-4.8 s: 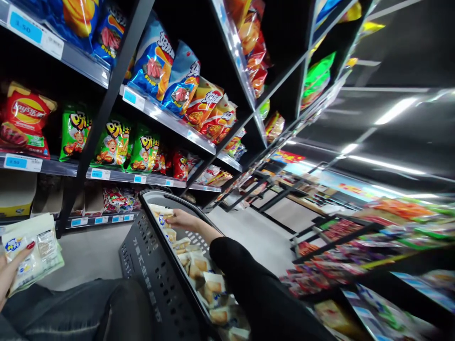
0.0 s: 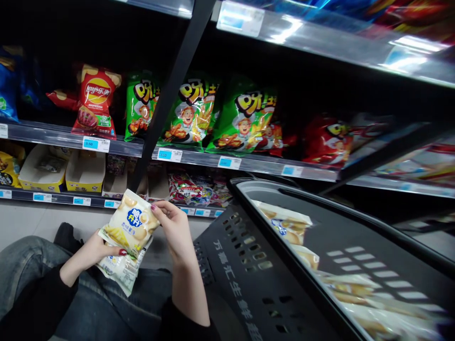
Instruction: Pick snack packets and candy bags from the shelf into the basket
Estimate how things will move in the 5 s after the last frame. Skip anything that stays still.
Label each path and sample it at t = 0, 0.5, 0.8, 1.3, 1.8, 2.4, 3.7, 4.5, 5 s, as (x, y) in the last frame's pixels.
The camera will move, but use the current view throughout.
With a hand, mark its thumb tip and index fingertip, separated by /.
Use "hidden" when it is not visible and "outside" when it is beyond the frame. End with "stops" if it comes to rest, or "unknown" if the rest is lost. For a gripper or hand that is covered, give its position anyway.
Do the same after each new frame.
pale yellow snack packet with blue logo: (132, 224) (134, 227) (134, 227) (134, 225) (161, 244) (142, 233) (142, 235) (138, 243) (135, 232)
pale yellow snack packet with blue logo: (122, 271) (121, 274) (120, 273) (119, 264) (123, 266) (116, 240) (115, 247) (113, 260) (114, 267)
left hand: (125, 251)/(129, 234) (125, 253)/(130, 231) (125, 252)/(130, 231) (126, 247)/(127, 231) (126, 273)/(130, 259) (123, 247)/(118, 245) (123, 247)/(123, 241) (122, 252)/(124, 245) unknown
right hand: (150, 206)/(150, 208) (157, 212)/(150, 206) (163, 217)/(150, 217) (154, 215)/(149, 208) (164, 212)/(166, 218) (166, 215)/(158, 207) (162, 219)/(155, 215) (156, 233)/(146, 238) (155, 215)/(149, 214)

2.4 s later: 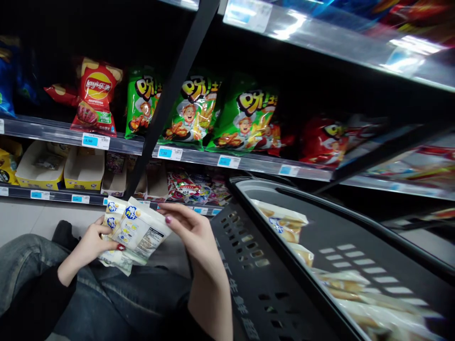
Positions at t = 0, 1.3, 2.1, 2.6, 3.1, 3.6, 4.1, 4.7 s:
pale yellow snack packet with blue logo: (142, 232) (143, 234) (138, 241) (136, 232) (132, 247) (362, 214) (305, 245) (304, 240)
pale yellow snack packet with blue logo: (116, 239) (115, 245) (112, 259) (113, 265) (115, 274) (110, 238) (117, 237) (110, 219)
right hand: (167, 213)/(159, 205) (163, 217)/(156, 214) (157, 232)/(147, 237) (157, 214)/(150, 213) (138, 248)/(141, 230) (372, 192)/(352, 187) (312, 233)/(286, 220) (115, 206)/(115, 200)

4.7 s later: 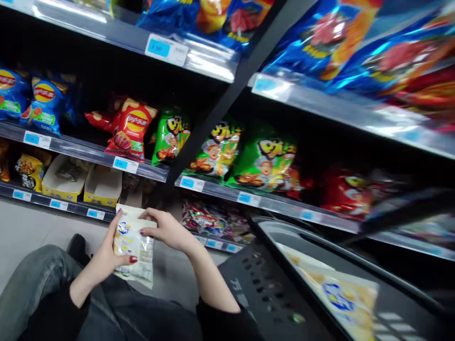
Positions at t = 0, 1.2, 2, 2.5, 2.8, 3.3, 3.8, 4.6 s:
pale yellow snack packet with blue logo: (135, 243) (153, 248) (160, 264) (161, 261) (159, 262) (160, 258) (158, 258) (162, 279)
pale yellow snack packet with blue logo: hidden (142, 288) (136, 306) (150, 299) (150, 308) (145, 301) (145, 301) (150, 250)
left hand: (136, 256)/(119, 210) (145, 268)/(144, 255) (137, 277)/(142, 269) (150, 293)/(156, 264) (149, 285)/(154, 272) (148, 276)/(153, 263) (147, 275)/(152, 261) (151, 291)/(152, 270)
right hand: (141, 230)/(140, 224) (169, 233)/(166, 236) (185, 250)/(177, 249) (168, 235)/(165, 239) (166, 229)/(161, 231) (167, 226)/(166, 229) (163, 226)/(163, 232) (178, 238)/(186, 258)

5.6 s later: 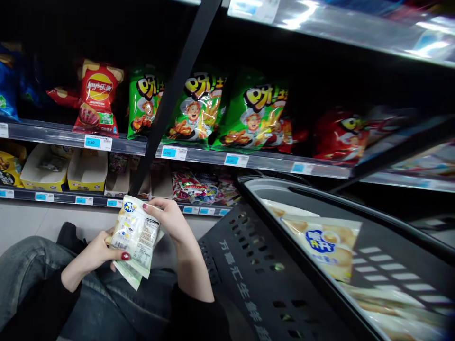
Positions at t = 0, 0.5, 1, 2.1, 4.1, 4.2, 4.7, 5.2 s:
pale yellow snack packet with blue logo: (135, 235) (137, 234) (140, 237) (136, 237) (180, 179) (257, 107) (371, 254) (362, 256)
pale yellow snack packet with blue logo: (129, 272) (127, 270) (129, 280) (137, 284) (134, 262) (131, 255) (133, 249) (132, 241)
left hand: (132, 259)/(129, 249) (130, 254)/(131, 242) (128, 262)/(131, 252) (131, 271)/(133, 270) (129, 262)/(124, 271) (128, 258)/(125, 268) (125, 255)/(129, 241) (126, 249)/(123, 216)
right hand: (142, 206)/(144, 212) (148, 213)/(151, 218) (151, 210)/(152, 212) (138, 206)/(135, 211) (180, 185)/(177, 173) (230, 136)/(223, 122) (365, 259)/(359, 245) (320, 188)/(308, 171)

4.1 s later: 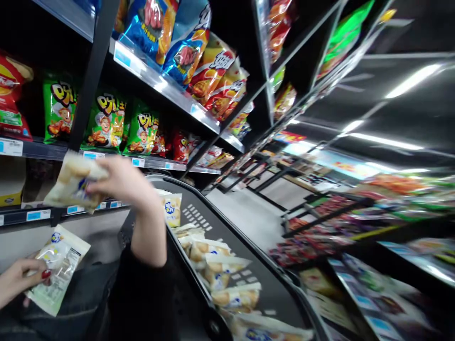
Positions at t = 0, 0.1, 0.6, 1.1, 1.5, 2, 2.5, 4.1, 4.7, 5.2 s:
pale yellow snack packet with blue logo: (77, 183) (106, 135) (175, 208) (171, 210) stops
pale yellow snack packet with blue logo: (57, 269) (54, 263) (55, 256) (54, 249) (40, 233) (44, 242) (64, 251) (60, 235) (57, 242) (61, 270)
left hand: (51, 272)/(46, 284) (49, 268)/(47, 281) (45, 266)/(52, 250) (44, 260)/(44, 226) (32, 255)/(23, 217) (14, 263)/(42, 225) (55, 277)/(63, 260) (63, 264)/(64, 250) (50, 273)/(58, 248) unknown
right hand: (87, 186)/(86, 176) (116, 148)/(113, 138) (178, 210)/(178, 204) (163, 178)/(161, 168) (45, 177)/(55, 180) (56, 209)/(59, 217) (60, 208)/(55, 206) (71, 203)/(73, 206) (72, 214)/(74, 218) (84, 227)/(80, 231)

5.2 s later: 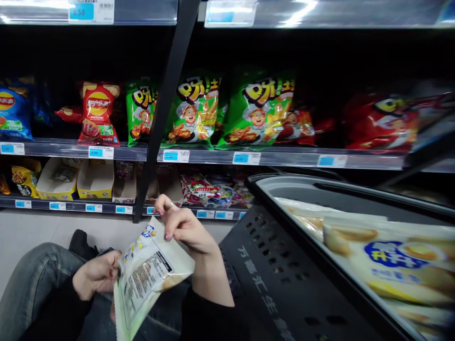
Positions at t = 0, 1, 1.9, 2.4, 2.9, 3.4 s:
pale yellow snack packet with blue logo: (148, 275) (140, 237) (141, 237) (142, 241) (131, 235) (147, 244)
right hand: (171, 236)/(165, 238) (150, 205)/(149, 212) (148, 209)/(149, 214) (152, 206)/(153, 211) (148, 217)/(145, 216) (144, 212)/(143, 216)

